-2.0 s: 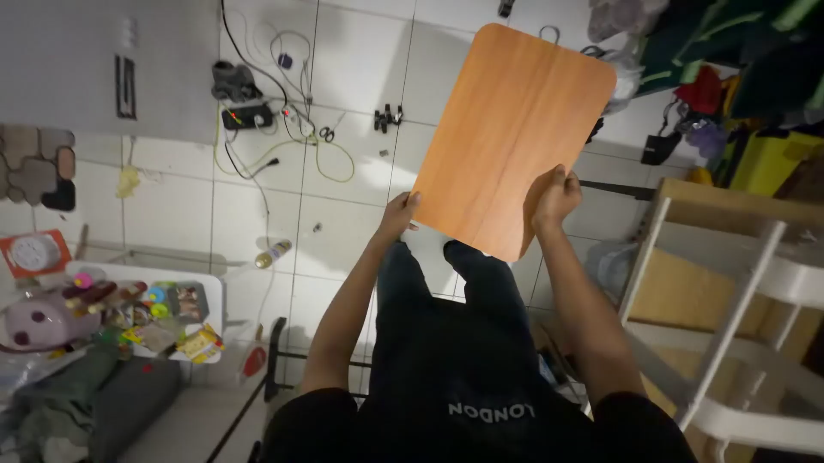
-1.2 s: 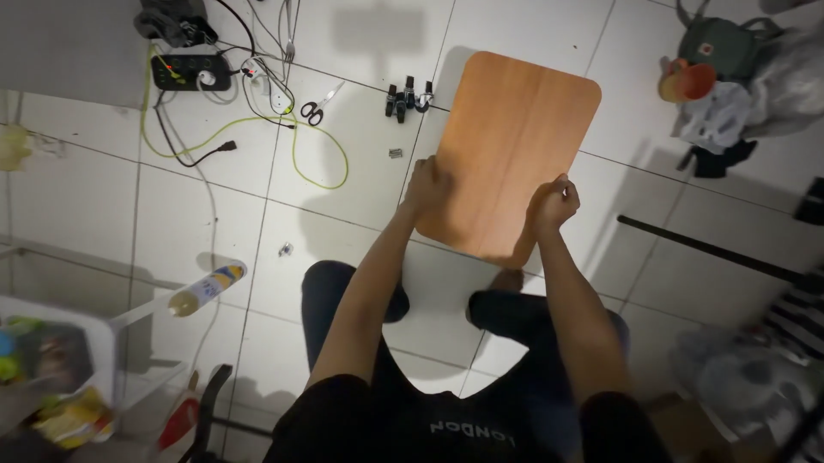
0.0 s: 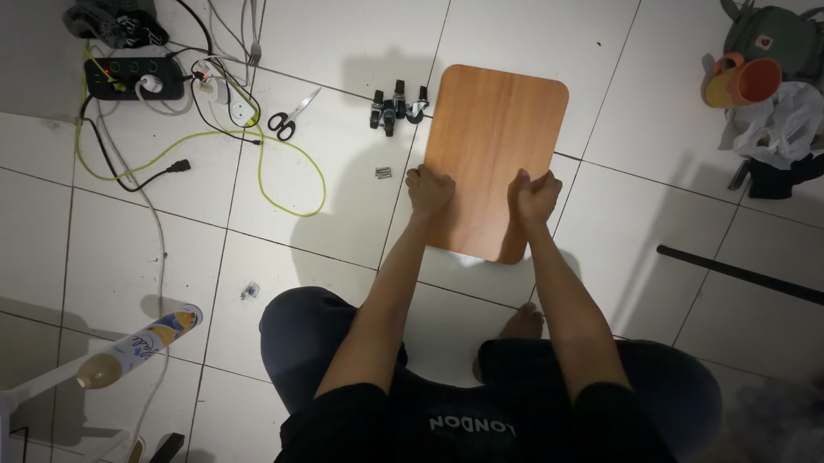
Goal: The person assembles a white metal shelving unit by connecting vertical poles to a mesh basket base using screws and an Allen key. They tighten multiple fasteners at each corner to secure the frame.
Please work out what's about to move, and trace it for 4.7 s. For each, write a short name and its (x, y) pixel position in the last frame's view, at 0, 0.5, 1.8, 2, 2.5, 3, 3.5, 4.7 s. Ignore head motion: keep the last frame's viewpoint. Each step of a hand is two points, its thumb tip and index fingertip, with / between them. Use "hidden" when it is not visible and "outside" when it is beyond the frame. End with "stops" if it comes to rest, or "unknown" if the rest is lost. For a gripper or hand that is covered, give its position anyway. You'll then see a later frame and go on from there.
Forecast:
orange-brown wooden board: (492, 163) (494, 165) outside stops
left hand: (444, 179)/(424, 173) (456, 192)/(418, 169) (477, 227)/(462, 215) (481, 240)/(472, 223) (570, 286)/(576, 271) (675, 346)/(681, 327) outside outside
right hand: (521, 175)/(533, 176) (501, 187)/(524, 187) (480, 226)/(489, 204) (496, 260)/(507, 235) (589, 294)/(610, 259) outside outside outside

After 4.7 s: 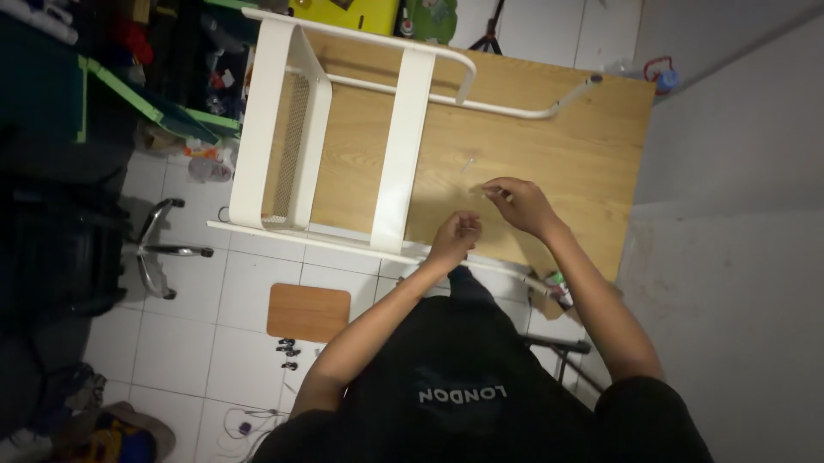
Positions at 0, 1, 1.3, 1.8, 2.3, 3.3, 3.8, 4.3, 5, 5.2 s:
white metal shelving unit with mesh baskets: (350, 144) (350, 144) (350, 144) (350, 144) (365, 102) (367, 82) (378, 92) stops
small silver Allen key: (469, 161) hidden hidden (477, 177) (455, 232) (477, 184) (475, 193) (472, 200) (462, 186) (460, 182)
left hand: (478, 233)/(478, 219) (483, 207)/(478, 202) (488, 201)/(484, 191) (468, 222)/(467, 215) (444, 218)/(437, 222) (478, 186)/(478, 187) (466, 190)/(470, 196) (467, 198)/(470, 199) (453, 184)/(449, 181) (453, 184)/(455, 181)
right hand: (488, 195)/(485, 187) (462, 173)/(461, 171) (459, 187)/(469, 182) (480, 159)/(478, 166) (467, 219)/(450, 223) (491, 181)/(486, 184) (476, 193)/(473, 195) (475, 193)/(471, 195) (466, 187)/(461, 192) (464, 183)/(460, 186)

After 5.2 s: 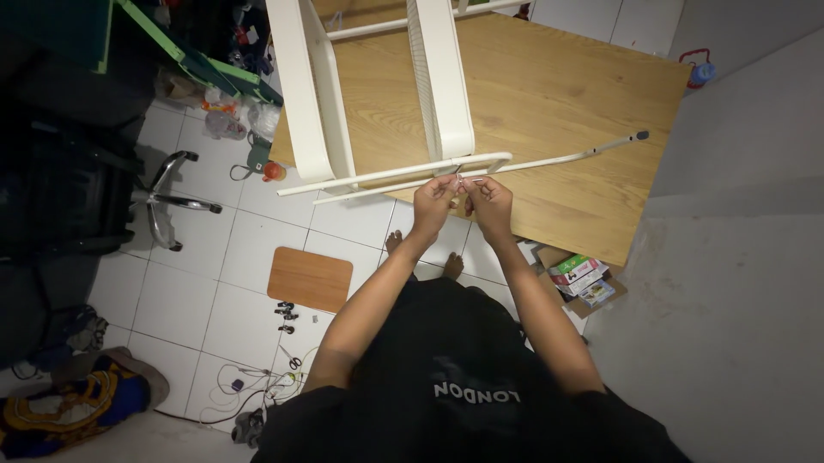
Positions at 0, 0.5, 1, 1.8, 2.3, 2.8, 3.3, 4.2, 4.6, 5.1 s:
white metal shelving unit with mesh baskets: (380, 85) (380, 85) (380, 85) (380, 85) (379, 75) (380, 69) (378, 63) (384, 66) (387, 75) (390, 69)
small silver Allen key: (463, 180) (462, 177) (463, 172) (466, 169) (484, 169) (481, 174) (479, 165) (476, 165) (473, 160) hidden
left hand: (456, 182)/(460, 178) (456, 175)/(462, 179) (456, 172)/(463, 177) (461, 173)/(466, 175) (467, 168)/(482, 158) (477, 160)/(482, 157) (475, 162)/(472, 157) (470, 161)/(471, 156) (461, 179)/(461, 174) (474, 168)/(477, 162)
right hand: (468, 182)/(464, 185) (466, 176)/(462, 183) (467, 171)/(463, 177) (469, 170)/(465, 173) (473, 171)/(474, 175) (473, 168)/(477, 172) (474, 168)/(468, 161) (481, 160)/(474, 167) (467, 162)/(470, 166) (478, 167)/(469, 171)

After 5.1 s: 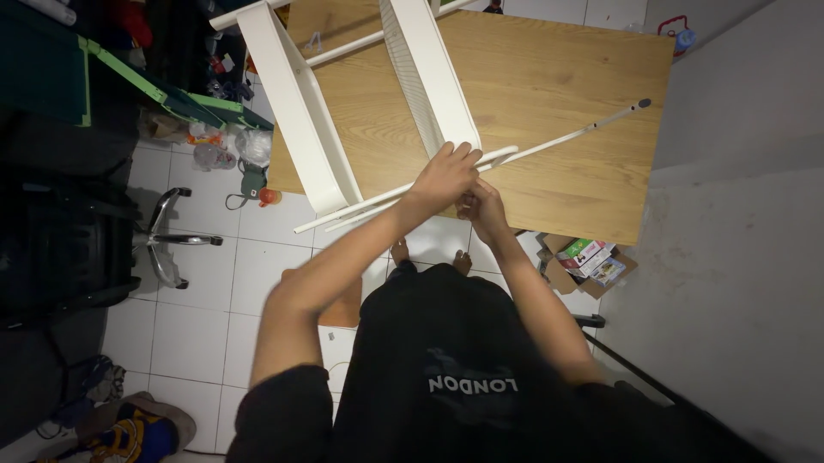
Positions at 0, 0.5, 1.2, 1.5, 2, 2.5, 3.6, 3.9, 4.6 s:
left hand: (466, 184)/(469, 177) (462, 180)/(463, 174) (466, 197)/(475, 200) (464, 196)/(466, 193) (474, 193)/(468, 191) (486, 153)/(485, 139) (484, 170)/(486, 162) (486, 171)/(488, 165) (494, 187)/(489, 171)
right hand: (470, 180)/(462, 186) (471, 178)/(461, 182) (479, 195)/(484, 186) (474, 206)/(476, 198) (473, 199)/(468, 192) (478, 180)/(468, 184) (471, 185)/(475, 184) (479, 190)/(480, 187) (491, 191)/(486, 195)

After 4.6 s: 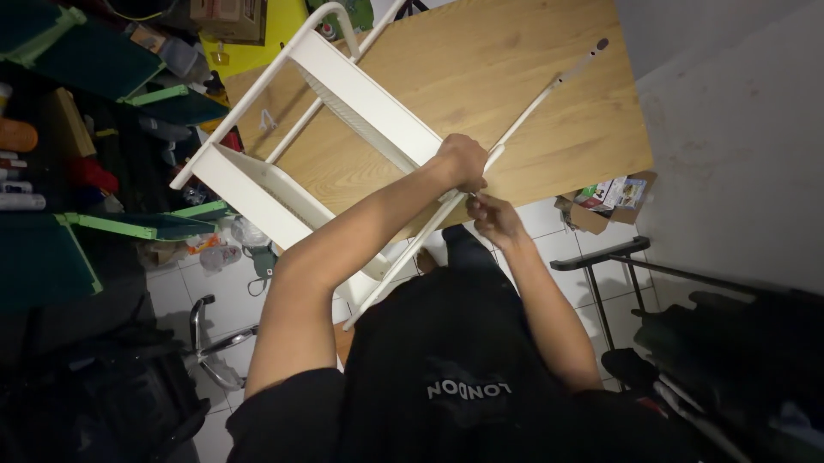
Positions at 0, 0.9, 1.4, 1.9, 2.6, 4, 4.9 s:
white metal shelving unit with mesh baskets: (328, 167) (326, 170) (310, 158) stops
small silver Allen key: (474, 195) (487, 196) (353, 229) (251, 208) (236, 165) (192, 113) (229, 124)
small flat metal wrench: (266, 121) (266, 121) (266, 121) (266, 121) (266, 121) (268, 114) (244, 103)
left hand: (480, 188)/(468, 175) (463, 198)/(462, 182) (333, 244)/(326, 237) (237, 231)/(230, 224) (214, 180)/(208, 171) (261, 125)/(268, 120) (206, 76)/(206, 58)
right hand: (478, 192)/(476, 198) (499, 172)/(489, 183) (348, 221)/(344, 223) (249, 214)/(242, 200) (230, 169)/(227, 158) (183, 112)/(193, 104) (220, 124)/(226, 111)

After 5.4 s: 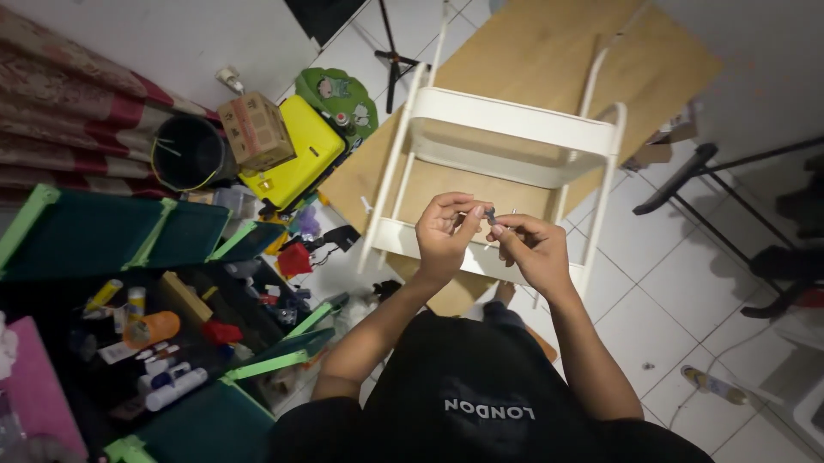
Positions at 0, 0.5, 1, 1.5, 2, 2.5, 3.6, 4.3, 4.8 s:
white metal shelving unit with mesh baskets: (492, 190) (492, 190) (492, 190) (492, 190) (492, 190) (500, 218) (509, 189) (502, 194) (496, 195)
small silver Allen key: (512, 216) (653, 226) (703, 214) (664, 181) (633, 153) (606, 130) hidden hidden hidden
small flat metal wrench: (492, 216) (625, 223) (678, 230) (665, 175) (632, 133) (611, 153) (604, 162) (595, 165) (590, 170)
left hand: (477, 210)/(468, 194) (601, 250)/(603, 244) (639, 226)/(632, 233) (659, 186)/(647, 183) (652, 193)/(643, 192) (592, 201)/(574, 210) stops
right hand: (496, 230)/(492, 223) (626, 235)/(625, 225) (672, 235)/(674, 222) (673, 175)/(667, 168) (628, 139)/(623, 133) (616, 150)/(607, 149) (608, 167)/(595, 178) (607, 169)/(594, 181) (596, 173)/(585, 183)

